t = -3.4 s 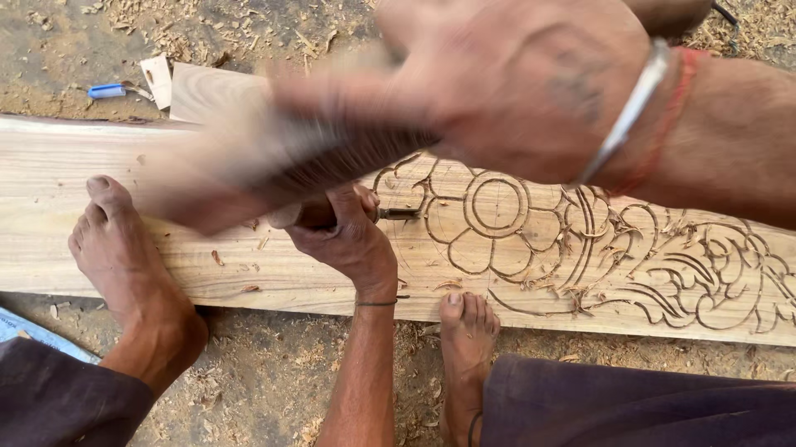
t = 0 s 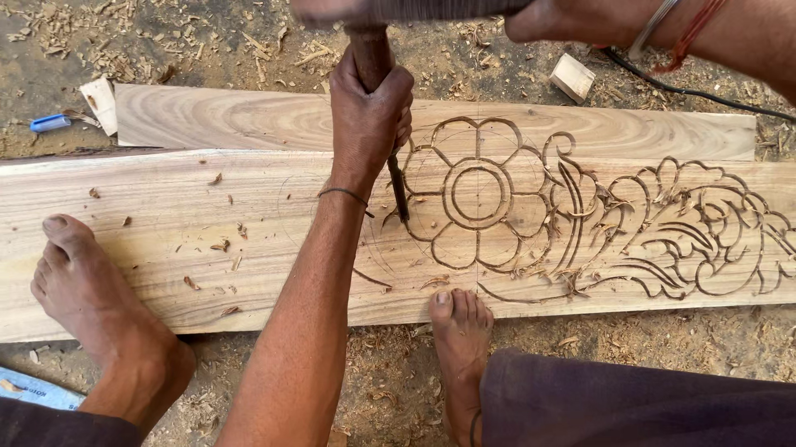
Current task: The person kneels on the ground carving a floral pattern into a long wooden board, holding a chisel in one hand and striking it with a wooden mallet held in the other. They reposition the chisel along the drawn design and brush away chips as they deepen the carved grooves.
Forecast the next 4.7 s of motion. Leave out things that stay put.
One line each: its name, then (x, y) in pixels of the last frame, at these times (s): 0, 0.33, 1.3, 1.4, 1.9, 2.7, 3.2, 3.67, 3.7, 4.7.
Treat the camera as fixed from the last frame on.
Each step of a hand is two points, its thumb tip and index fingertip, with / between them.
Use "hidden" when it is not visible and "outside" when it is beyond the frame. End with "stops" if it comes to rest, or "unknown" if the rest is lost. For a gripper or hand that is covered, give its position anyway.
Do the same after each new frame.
wood-handled chisel: (381, 106) (392, 113) (405, 119) (409, 120) (462, 142) (461, 148) (474, 146) (491, 138) (495, 135) (533, 148)
dark wooden block mallet: (448, 7) (460, 10) (500, 19) (511, 24) (636, 69) (731, 102) (732, 118) (658, 119) (687, 113) (662, 113)
left hand: (407, 71)/(392, 71) (419, 73)/(403, 77) (435, 87)/(419, 86) (440, 92)/(424, 90) (498, 149)/(493, 127) (497, 153)/(490, 134) (516, 145)/(501, 137) (525, 143)/(511, 134) (526, 140)/(511, 129) (559, 172)/(543, 162)
right hand: (526, 42)/(543, 28) (533, 49)/(550, 32) (537, 68)/(564, 35) (544, 75)/(577, 33) (590, 122)/outside (645, 138)/(787, 30) (661, 151)/(777, 77) (637, 167)/(703, 79) (644, 160)/(714, 79) (695, 163)/(708, 151)

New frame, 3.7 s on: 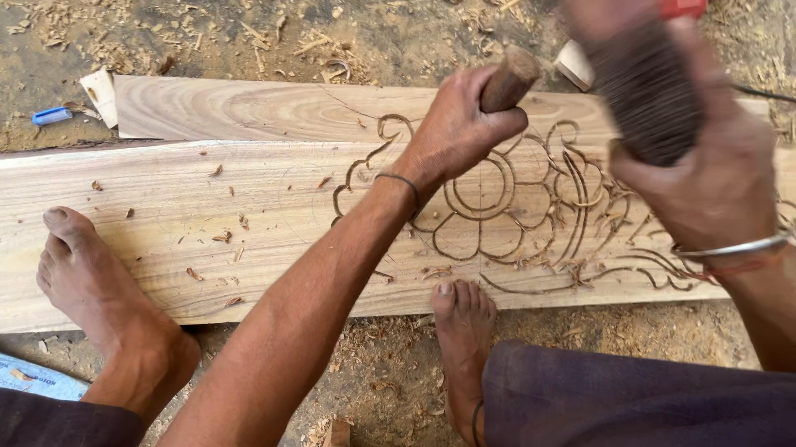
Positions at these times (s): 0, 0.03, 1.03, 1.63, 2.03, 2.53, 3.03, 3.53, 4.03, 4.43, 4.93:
wood-handled chisel: (483, 118) (486, 115) (525, 127) (531, 131) (495, 111) (473, 108) (451, 108) (442, 112) (441, 122) (428, 134) (399, 158)
dark wooden block mallet: (647, 93) (676, 86) (657, 93) (650, 101) (649, 57) (716, 69) outside outside (505, 21) outside (428, 57)
left hand: (516, 122)/(502, 113) (517, 119)/(503, 109) (550, 151)/(535, 142) (556, 161)/(544, 147) (531, 126)/(519, 111) (510, 112)/(495, 99) (491, 103)/(474, 98) (478, 101)/(462, 101) (476, 110)/(460, 105) (458, 112)/(445, 106) (423, 118)/(412, 126)
right hand: (628, 143)/(690, 50) (634, 136)/(702, 50) (690, 142)/(703, 131) (651, 153)/(677, 83) (664, 108)/(685, 55) (612, 100)/outside (612, 44)/outside outside (562, 59)/outside (536, 61)/outside (524, 105)/outside

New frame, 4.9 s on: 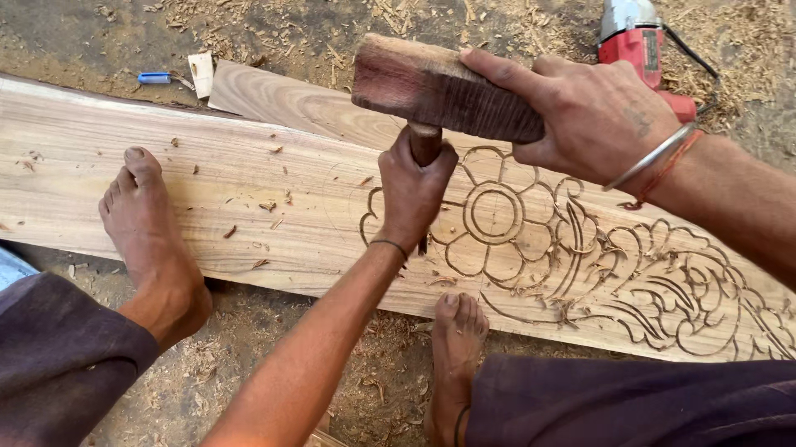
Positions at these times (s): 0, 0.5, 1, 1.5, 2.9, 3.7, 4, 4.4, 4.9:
wood-handled chisel: (424, 174) (427, 165) (423, 163) (415, 175) (407, 193) (407, 204) (406, 211) (393, 222) (405, 234)
dark wooden block mallet: (466, 99) (511, 37) (538, 49) (449, 55) (400, 77) (543, 48) (510, 23) (452, 47) (429, 173)
left hand: (451, 145)/(440, 151) (461, 130)/(448, 148) (448, 128)/(440, 146) (442, 136)/(436, 160) (423, 147)/(422, 169) (422, 162)/(423, 174) (417, 170)/(417, 178) (398, 180)/(403, 194) (418, 197)/(419, 207)
right hand: (532, 151)/(494, 59) (525, 91)/(520, 23) (502, 123)/(471, 36) (496, 102)/(515, 39) (491, 90)/(441, 50) (455, 117)/(410, 63) (439, 144)/(375, 70) (443, 105)/(390, 47) (510, 196)/(430, 134)

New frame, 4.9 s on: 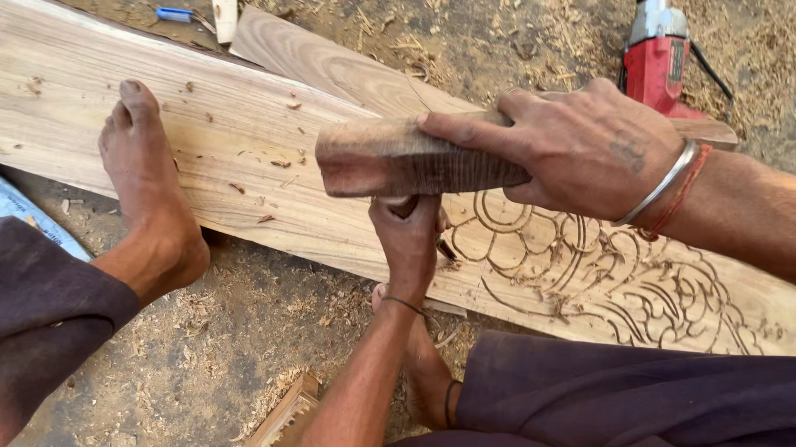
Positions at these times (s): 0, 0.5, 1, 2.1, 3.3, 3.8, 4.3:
wood-handled chisel: (414, 217) (429, 220) (431, 231) (413, 172) (560, 226) (566, 228) (581, 231)
dark wooden block mallet: (448, 159) (455, 170) (463, 181) (680, 150) (760, 280) (672, 232) (751, 316)
left hand: (432, 182)/(431, 193) (457, 191)/(447, 192) (458, 201)/(452, 211) (437, 130)/(435, 154) (602, 234)/(590, 228) (602, 236)/(590, 224) (611, 247)/(595, 238)

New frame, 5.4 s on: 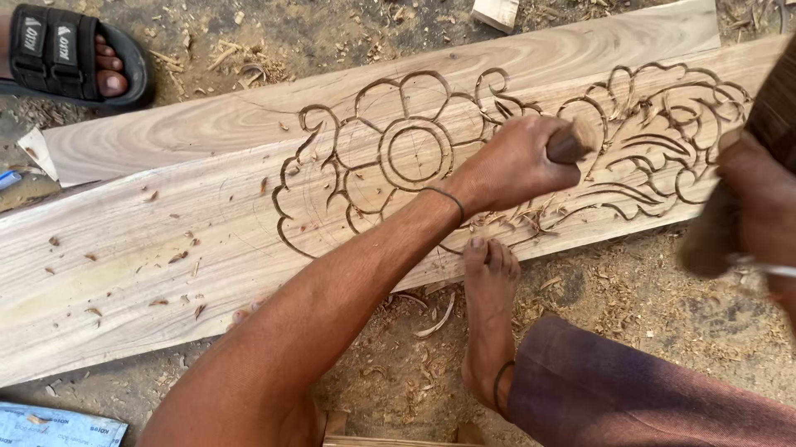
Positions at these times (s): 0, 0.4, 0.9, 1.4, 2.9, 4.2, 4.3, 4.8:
wood-handled chisel: (545, 155) (549, 163) (560, 191) (564, 201) (552, 154) (527, 158) (460, 79) (187, 126)
dark wooden block mallet: (752, 155) (742, 160) (652, 170) (777, 196) (644, 236) (641, 216) (619, 218) (536, 202)
left hand: (568, 179)/(557, 171) (569, 188)/(557, 181) (574, 217)/(567, 203) (568, 227)/(560, 219) (564, 194)/(554, 181) (538, 182)/(535, 172) (500, 104)/(492, 93) (215, 63)/(216, 79)
right hand: (644, 189)/(688, 102) (660, 195)/(685, 140) (640, 240)/(701, 149) (661, 249)/(739, 171) (596, 296)/(648, 247) (586, 279)/(628, 233) (574, 280)/(612, 230) (512, 249)/(545, 197)

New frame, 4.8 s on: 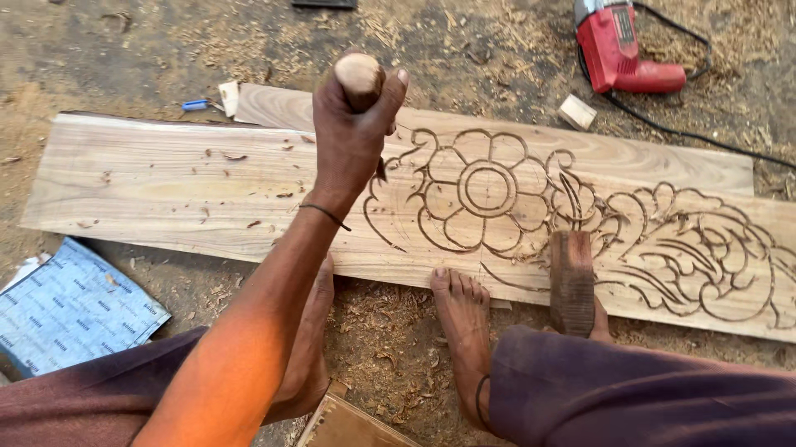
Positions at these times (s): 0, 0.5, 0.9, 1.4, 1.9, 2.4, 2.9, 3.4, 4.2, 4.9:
wood-handled chisel: (367, 109) (423, 114) (426, 57) (431, 75) (434, 77) (439, 86) (444, 80) (441, 75) (443, 81) (446, 71)
dark wooden block mallet: (572, 286) (580, 306) (593, 329) (591, 336) (585, 328) (585, 329) (589, 328) stops
left hand: (407, 78)/(397, 90) (469, 85)/(451, 105) (453, 15)/(446, 33) (469, 46)/(461, 61) (472, 49)/(458, 65) (477, 60)/(462, 67) (485, 57)/(473, 64) (481, 51)/(468, 66) (483, 59)/(472, 66) (487, 37)/(478, 40)
right hand: (539, 321)/(581, 285) (552, 342)/(592, 312) (559, 361)/(594, 344) (557, 369)/(591, 350) (554, 359)/(593, 339) (552, 362)/(597, 343) (555, 360)/(593, 345) (555, 363)/(597, 344) stops

